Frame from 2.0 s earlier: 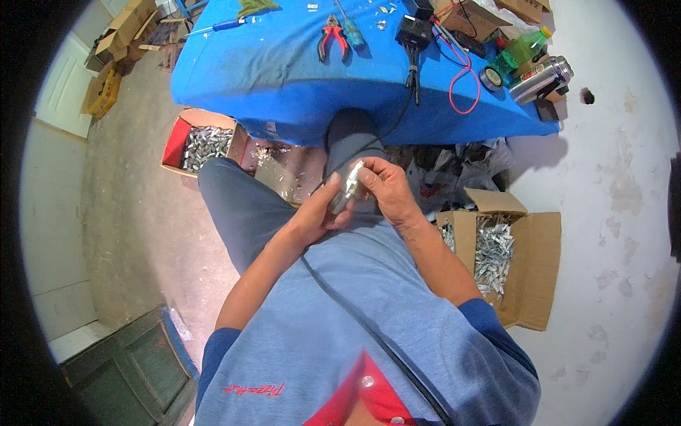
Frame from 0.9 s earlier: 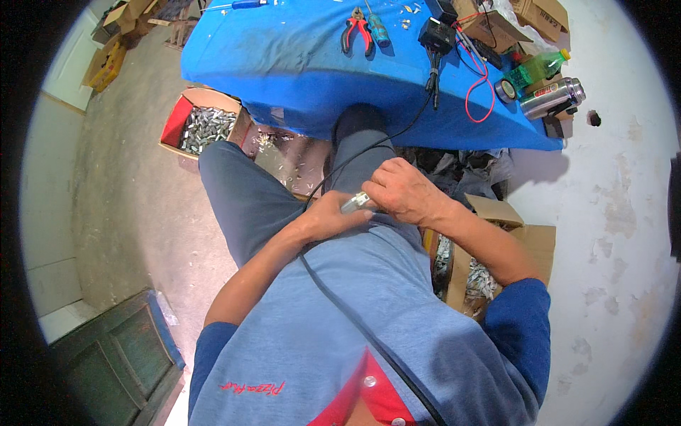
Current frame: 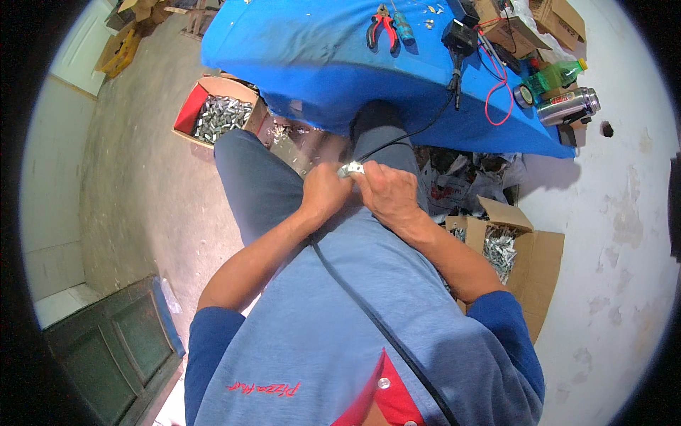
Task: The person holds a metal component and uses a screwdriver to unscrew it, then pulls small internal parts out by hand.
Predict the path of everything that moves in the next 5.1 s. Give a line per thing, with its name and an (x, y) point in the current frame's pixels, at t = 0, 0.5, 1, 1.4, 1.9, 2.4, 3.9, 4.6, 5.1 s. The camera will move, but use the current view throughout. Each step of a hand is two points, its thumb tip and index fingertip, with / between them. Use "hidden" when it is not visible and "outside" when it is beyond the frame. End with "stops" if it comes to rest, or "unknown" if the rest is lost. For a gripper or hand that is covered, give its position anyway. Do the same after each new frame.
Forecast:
grey metal cylinder: (344, 171) (359, 184) (345, 174) (345, 159) (346, 168) (365, 174) (373, 168) (376, 174) (377, 179)
silver metal stem piece: (356, 167) (369, 177) (356, 168) (358, 151) (467, 190) hidden hidden hidden hidden
left hand: (350, 174)/(342, 173) (377, 195)/(371, 200) (352, 177)/(345, 180) (357, 160)/(348, 168) (362, 165)/(352, 183) (382, 170)/(366, 188) (378, 185)/(366, 196) (376, 189)/(366, 194) (378, 195)/(365, 197)
right hand: (356, 179)/(370, 180) (380, 180)/(383, 173) (360, 173)/(369, 171) (355, 161)/(365, 168) (463, 196)/(462, 186) (435, 198)/(436, 189) (390, 159)/(384, 166) (391, 162)/(385, 169) (390, 164)/(385, 173)

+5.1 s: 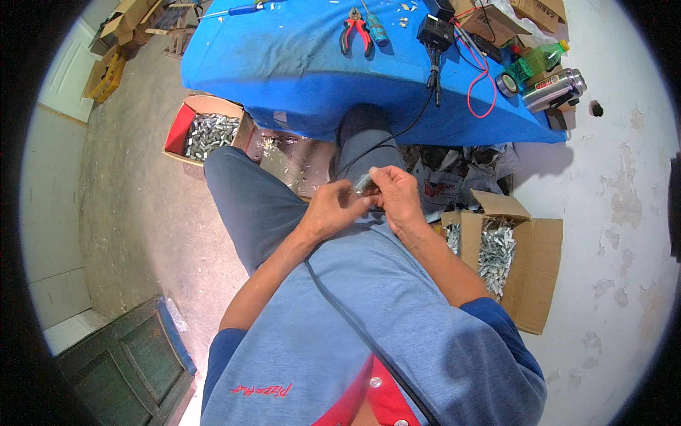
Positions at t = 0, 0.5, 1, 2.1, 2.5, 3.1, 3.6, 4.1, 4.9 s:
grey metal cylinder: (363, 184) (365, 182) (364, 179) (488, 98) (136, 62) hidden hidden hidden hidden
left hand: (365, 200)/(352, 203) (363, 187)/(354, 203) (350, 178)/(354, 202) (361, 184)/(353, 199) (335, 172)/(336, 188) (323, 171)/(327, 184) (315, 180)/(320, 189) (311, 178)/(311, 190) (302, 181)/(304, 189)
right hand: (374, 168)/(370, 177) (374, 168)/(369, 178) (375, 166)/(371, 175) (513, 105)/(506, 90) outside (330, 115)/(329, 117) (381, 62)/(382, 60) (372, 3)/(375, 4) outside

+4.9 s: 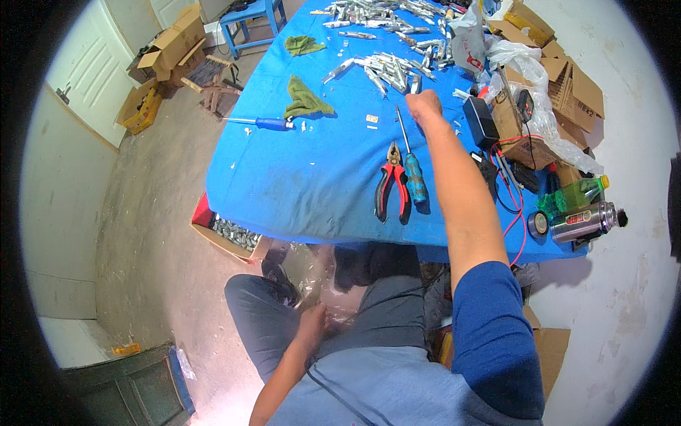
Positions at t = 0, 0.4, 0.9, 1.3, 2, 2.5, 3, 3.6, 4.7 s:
long silver metal component: (415, 85) (412, 125) (341, 243) (338, 242) (331, 220) (328, 213) stops
teal-handled screwdriver: (410, 158) (410, 158) (410, 158) (410, 158) (410, 158) (410, 158) (431, 165) (411, 266) (401, 258)
left hand: (325, 304)/(326, 312) (333, 299)/(333, 309) (328, 281)/(335, 294) (325, 265)/(330, 279) (325, 240)/(323, 253) (319, 235)/(319, 253) (319, 235)/(318, 254) (320, 235)/(319, 257) (333, 228)/(314, 243)
right hand: (410, 100)/(413, 103) (421, 154)/(419, 161) (349, 280)/(347, 284) (343, 275)/(339, 284) (320, 254)/(318, 264) (404, 192)/(423, 175) (436, 179)/(429, 177) (429, 282)/(425, 259) (423, 275)/(410, 257)

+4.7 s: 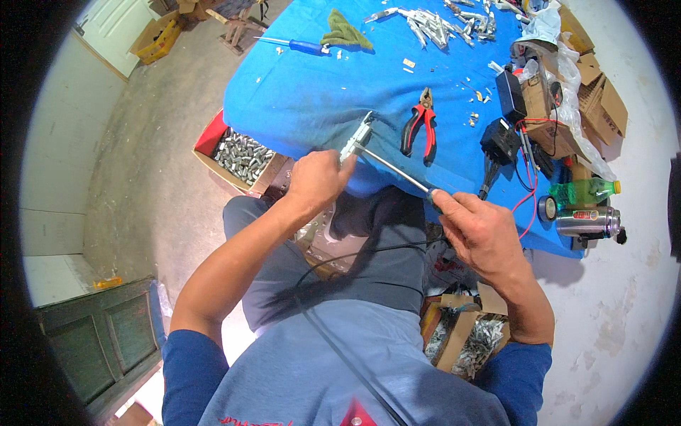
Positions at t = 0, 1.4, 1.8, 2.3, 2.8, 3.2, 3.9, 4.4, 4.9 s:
long silver metal component: (355, 141) (356, 137) (357, 137) (357, 136) (355, 136) (356, 136) (360, 139) (356, 136) (358, 127)
teal-handled screwdriver: (431, 193) (418, 208) (418, 203) (411, 207) (410, 208) (418, 202) (413, 210) (411, 206) (411, 201)
left hand: (355, 159)/(330, 172) (357, 157)/(332, 174) (357, 157)/(334, 173) (357, 158)/(334, 173) (357, 156)/(335, 171) (359, 157)/(337, 173) (360, 158)/(337, 173) (353, 156)/(322, 164) (362, 144)/(335, 151)
right hand: (445, 220)/(438, 196) (432, 233)/(429, 203) (428, 229)/(428, 197) (421, 229)/(419, 204) (431, 225)/(417, 205) (431, 219)/(423, 200) (433, 220)/(419, 208) (424, 224)/(415, 205) (425, 218)/(413, 201)

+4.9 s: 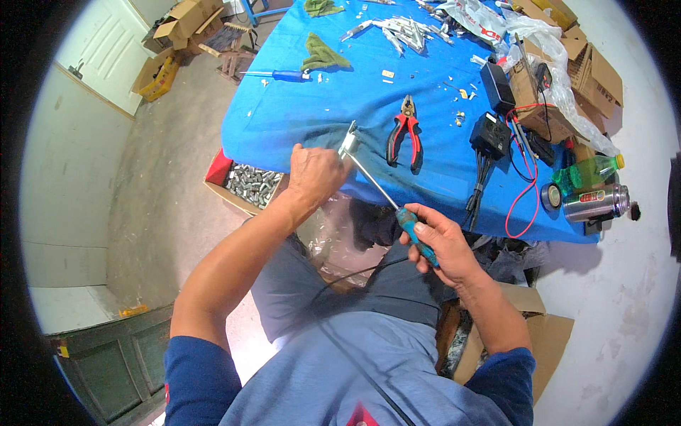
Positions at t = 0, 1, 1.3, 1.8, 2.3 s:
teal-handled screwdriver: (400, 211) (408, 198) (412, 187) (401, 196) (412, 191)
right hand: (416, 226)/(406, 210) (422, 207)/(412, 196) (426, 197)/(415, 186) (411, 211)/(407, 185) (426, 203)/(417, 190)

